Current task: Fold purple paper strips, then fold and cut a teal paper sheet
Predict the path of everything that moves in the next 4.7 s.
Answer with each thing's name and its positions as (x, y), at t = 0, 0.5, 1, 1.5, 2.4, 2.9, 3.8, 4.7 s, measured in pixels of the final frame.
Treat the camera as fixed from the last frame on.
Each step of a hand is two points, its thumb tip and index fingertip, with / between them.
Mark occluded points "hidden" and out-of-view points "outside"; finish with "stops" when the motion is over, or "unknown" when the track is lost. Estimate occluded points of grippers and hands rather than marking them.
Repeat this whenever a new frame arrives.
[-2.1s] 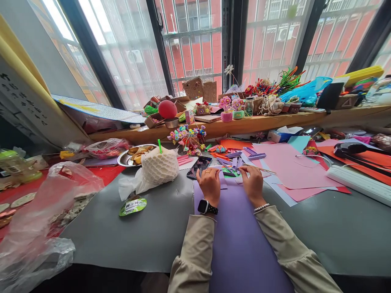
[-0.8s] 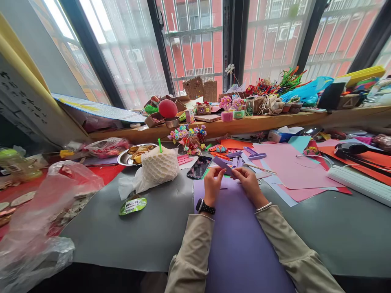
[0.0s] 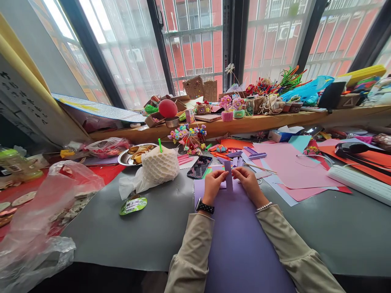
folded purple paper strip: (229, 175) (229, 186) (231, 189) (232, 189) (235, 188) (229, 176) (214, 169) (222, 168)
left hand: (229, 173)/(229, 174) (228, 172)/(227, 174) (231, 174)/(230, 177) (231, 175)/(231, 177) (233, 178)/(235, 183) (229, 174)/(231, 176) (212, 165)/(214, 164) (224, 170)/(225, 164)
right hand: (233, 170)/(232, 173) (230, 174)/(230, 177) (232, 172)/(232, 175) (232, 172)/(231, 175) (232, 172)/(233, 175) (232, 172)/(231, 174) (233, 171)/(231, 172) (231, 173)/(229, 183)

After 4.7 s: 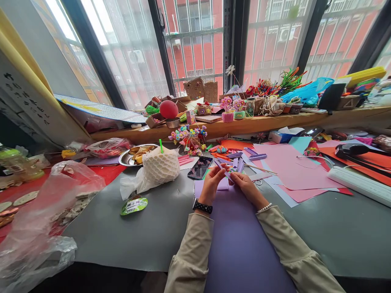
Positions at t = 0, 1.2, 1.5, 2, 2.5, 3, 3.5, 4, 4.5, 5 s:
folded purple paper strip: (222, 168) (229, 178) (230, 180) (231, 185) (230, 184) (231, 185) stops
left hand: (224, 170)/(226, 165) (230, 175)/(231, 176) (234, 177)/(233, 176) (228, 173)/(226, 180) (227, 172)/(228, 177) (227, 172)/(227, 179) (227, 172)/(224, 181) (227, 172)/(226, 180) (227, 171)/(223, 181) (229, 173)/(226, 181)
right hand: (231, 173)/(230, 183) (232, 174)/(231, 169) (234, 173)/(233, 165) (233, 174)/(228, 167) (233, 174)/(232, 166) (234, 175)/(229, 170) stops

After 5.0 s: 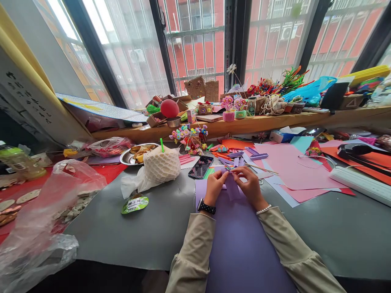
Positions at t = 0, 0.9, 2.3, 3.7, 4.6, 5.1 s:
folded purple paper strip: (232, 186) (234, 189) (229, 187) (223, 168) (225, 163) (225, 160)
right hand: (235, 175)/(231, 172) (235, 172)/(235, 174) (234, 172)/(234, 176) (237, 170)/(237, 172) (231, 175)/(231, 180) (233, 175)/(229, 173)

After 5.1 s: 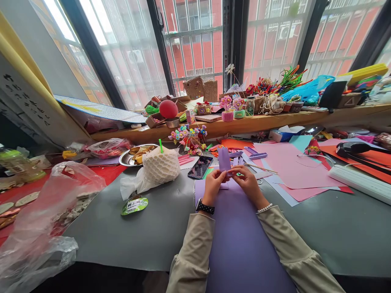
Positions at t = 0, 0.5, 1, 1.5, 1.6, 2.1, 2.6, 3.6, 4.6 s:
left hand: (228, 172)/(228, 173) (227, 171)/(226, 173) (228, 171)/(229, 174) (231, 174)/(232, 177) (232, 174)/(232, 177) (232, 174)/(231, 177) (234, 177)/(234, 179) (232, 174)/(230, 178) (232, 175)/(231, 178)
right hand: (232, 175)/(229, 173) (232, 176)/(227, 174) (232, 175)/(230, 175) (233, 173)/(233, 168) (233, 173)/(235, 164) (234, 171)/(232, 177) (234, 171)/(234, 178) stops

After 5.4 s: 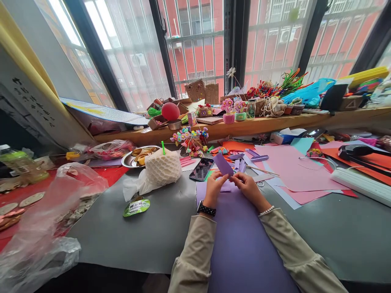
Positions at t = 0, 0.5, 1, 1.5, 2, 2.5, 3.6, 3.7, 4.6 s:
folded purple paper strip: (223, 165) (224, 166) (226, 167) (229, 166) (236, 169) (238, 173) (234, 183) (234, 183) (230, 181)
left hand: (229, 175)/(229, 177) (230, 175)/(231, 176) (232, 176)/(232, 178) (235, 178)/(236, 182) (239, 183)/(238, 187) (239, 182)/(237, 184) (230, 175)/(230, 182) (230, 174)/(230, 182) (228, 173)/(229, 176)
right hand: (232, 177)/(231, 182) (232, 177)/(231, 182) (234, 175)/(233, 183) (237, 172)/(238, 179) (238, 172)/(240, 176) (238, 171)/(237, 171) (237, 173)/(236, 171) (237, 173)/(235, 171) (236, 178)/(228, 171)

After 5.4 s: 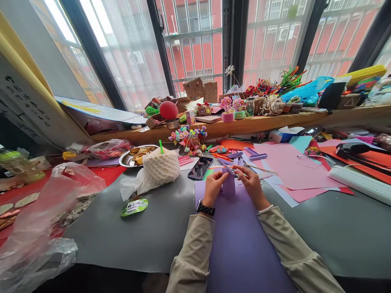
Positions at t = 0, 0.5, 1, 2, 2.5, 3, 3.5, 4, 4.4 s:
folded purple paper strip: (229, 182) (230, 185) (230, 186) (229, 188) (228, 186) (227, 182) (230, 180) (223, 167) (224, 165)
left hand: (229, 174)/(229, 176) (232, 177)/(229, 184) (233, 177)/(229, 183) (233, 177)/(226, 185) (230, 175)/(228, 181) (227, 172)/(227, 175) (227, 172)/(227, 172) (232, 175)/(230, 178) (230, 174)/(229, 178)
right hand: (237, 171)/(232, 167) (234, 174)/(232, 175) (234, 174)/(233, 176) (233, 173)/(234, 179) (232, 173)/(234, 180) (233, 174)/(234, 178) (239, 170)/(237, 171) (235, 173)/(236, 175) (235, 172)/(236, 178)

